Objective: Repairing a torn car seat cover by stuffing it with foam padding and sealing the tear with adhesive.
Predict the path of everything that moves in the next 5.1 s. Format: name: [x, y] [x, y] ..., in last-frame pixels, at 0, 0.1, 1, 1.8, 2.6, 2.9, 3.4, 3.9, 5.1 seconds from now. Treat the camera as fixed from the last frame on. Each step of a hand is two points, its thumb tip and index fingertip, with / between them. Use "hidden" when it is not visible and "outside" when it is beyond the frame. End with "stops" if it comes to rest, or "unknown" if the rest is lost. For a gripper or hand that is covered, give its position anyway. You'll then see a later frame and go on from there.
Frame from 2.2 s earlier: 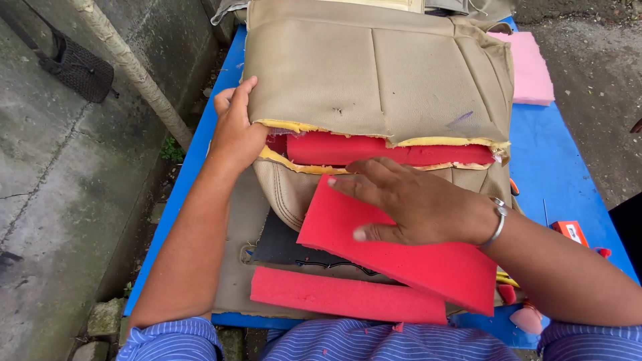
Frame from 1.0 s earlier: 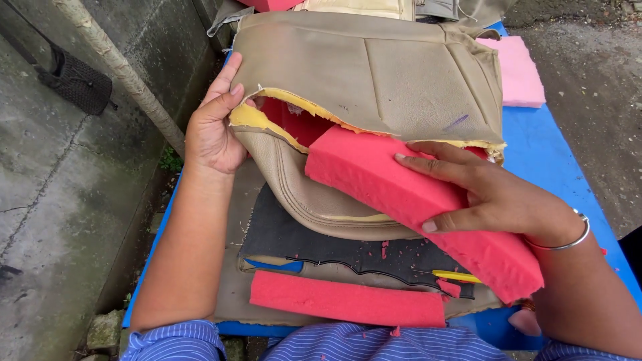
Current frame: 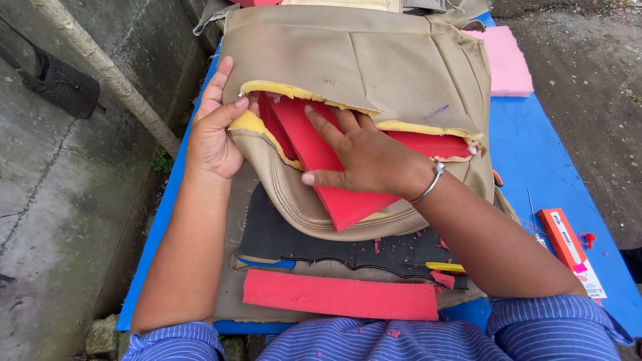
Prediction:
beige leather seat cover: [359, 100] [360, 102] [361, 104] [365, 98] [357, 105] [357, 103] [356, 103] [358, 79] [357, 70]
wide red foam slab: [326, 155] [325, 152] [298, 136] [293, 121] [288, 142] [285, 136] [290, 143] [293, 120] [284, 105]
left hand: [247, 101]/[230, 60] [240, 109]/[223, 68] [243, 85]/[222, 56] [250, 90]/[269, 53] [302, 159]/[313, 126] [284, 138]/[296, 123] [292, 164]/[302, 128] [295, 137]/[308, 97] [262, 124]/[276, 75]
right hand: [302, 178]/[309, 105] [345, 236]/[320, 152] [331, 149]/[307, 135] [312, 143]/[291, 127] [345, 155]/[339, 138] [350, 135]/[346, 132] [352, 155]/[350, 142] [392, 113]/[372, 94] [359, 104]/[349, 109]

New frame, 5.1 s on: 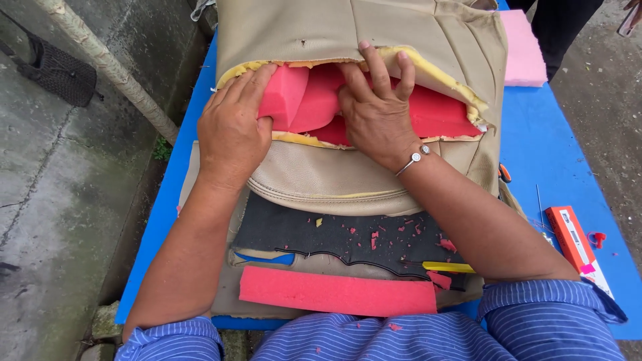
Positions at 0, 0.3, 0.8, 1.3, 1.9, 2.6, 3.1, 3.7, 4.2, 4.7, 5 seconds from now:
beige leather seat cover: [357, 58] [355, 60] [352, 80] [352, 95] [350, 90] [359, 100] [358, 105] stops
wide red foam slab: [279, 95] [263, 94] [271, 131] [262, 145] [279, 141] [282, 155] [255, 162] [254, 150] [255, 158] [250, 158] [250, 154]
left hand: [256, 116]/[270, 64] [230, 118]/[250, 68] [263, 148]/[264, 111] [240, 118]/[245, 104] [273, 124]/[267, 86] [292, 89]/[318, 70] [272, 128]/[270, 85] [214, 65]/[212, 54] [160, 66]/[189, 71] [182, 105]/[191, 99] [217, 87]/[212, 75]
right hand: [359, 95]/[349, 99] [356, 103]/[354, 102] [358, 116]/[357, 113] [316, 181]/[319, 165] [302, 154]/[295, 110] [277, 97]/[264, 83] [255, 149]/[277, 166] [255, 121]/[260, 131] [271, 171]/[281, 148] [270, 160]/[293, 137] [288, 154]/[301, 138]

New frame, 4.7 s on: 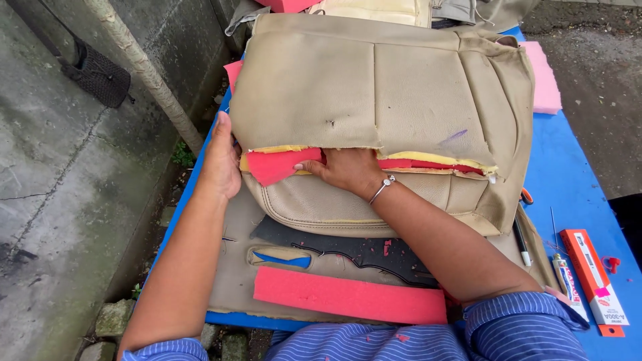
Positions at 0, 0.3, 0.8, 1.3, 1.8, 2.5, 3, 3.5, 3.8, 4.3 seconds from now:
wide red foam slab: [276, 163] [280, 158] [287, 146] [291, 150] [284, 148] [255, 161] [252, 157] [284, 150] stops
left hand: [224, 109]/[228, 105] [250, 96]/[246, 85] [250, 90]/[251, 91] [286, 153]/[234, 93] [257, 142]/[222, 86] [269, 164]/[238, 128] [248, 158]/[244, 135] [262, 57]/[244, 56] [264, 74]/[256, 59] [300, 173]/[295, 126]
right hand: [298, 165]/[319, 145] [313, 161]/[326, 147] [328, 143]/[336, 137] [325, 142]/[324, 143] [332, 148]/[328, 148] [272, 174]/[270, 144] [268, 146]/[272, 143] [382, 103]/[395, 85] [366, 120]/[375, 93] [324, 151]/[324, 134]

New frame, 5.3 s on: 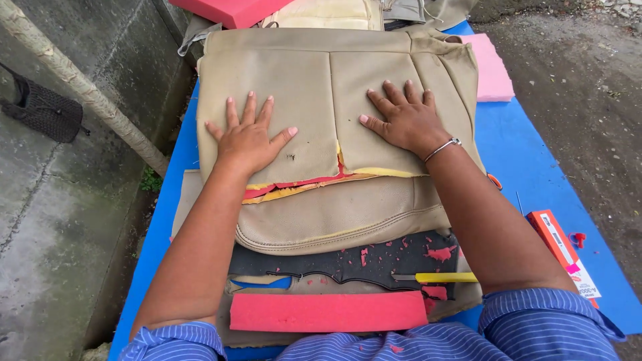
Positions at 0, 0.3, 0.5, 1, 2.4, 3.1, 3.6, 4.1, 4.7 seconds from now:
left hand: [292, 128]/[270, 101] [311, 95]/[286, 73] [331, 91]/[308, 67] [326, 92]/[305, 68] [353, 157]/[361, 137] [357, 196]/[356, 163] [361, 172]/[365, 155] [355, 169]/[363, 162] [377, 187]/[375, 161]
right hand: [360, 116]/[370, 93] [350, 129]/[360, 103] [328, 194]/[317, 147] [364, 146]/[366, 110] [354, 208]/[355, 198] [381, 178]/[385, 174] [388, 187]/[388, 170] [390, 199]/[394, 182] [397, 182]/[402, 170]

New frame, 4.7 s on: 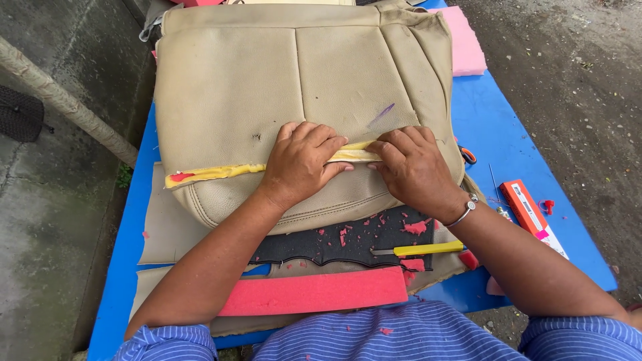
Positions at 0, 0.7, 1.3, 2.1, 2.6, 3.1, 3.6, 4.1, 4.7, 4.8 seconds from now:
left hand: [350, 168]/[345, 141] [347, 163]/[343, 143] [347, 165]/[342, 144] [321, 172]/[320, 151] [292, 182]/[285, 123] [288, 156]/[296, 142] [250, 94]/[249, 84] [251, 79]/[229, 57] [263, 86]/[266, 65] [258, 86]/[266, 66]
right hand: [369, 162]/[372, 149] [383, 157]/[386, 147] [389, 161]/[390, 149] [389, 149]/[401, 135] [349, 159]/[348, 144] [335, 149]/[341, 137] [291, 143]/[287, 111] [314, 80]/[323, 57] [349, 78]/[346, 54] [346, 82]/[343, 67]

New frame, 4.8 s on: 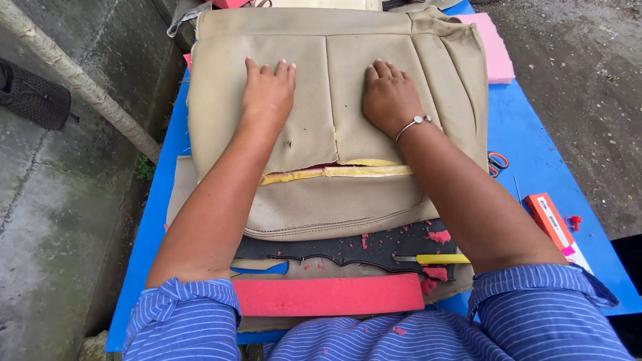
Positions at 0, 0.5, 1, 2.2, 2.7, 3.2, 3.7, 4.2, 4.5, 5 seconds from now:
left hand: [284, 84]/[293, 65] [321, 137]/[308, 106] [324, 157]/[328, 139] [331, 165]/[340, 149] [329, 122]/[330, 121] [288, 175]/[285, 126] [264, 153]/[286, 128] [320, 159]/[327, 137] [322, 158]/[326, 140] [329, 169]/[327, 146]
right hand: [373, 85]/[370, 69] [345, 113]/[350, 90] [356, 136]/[357, 133] [347, 158]/[344, 157] [316, 183]/[311, 163] [343, 168]/[338, 128] [342, 154]/[340, 152] [373, 143]/[368, 134] [365, 128]/[368, 123] [361, 163]/[360, 165]

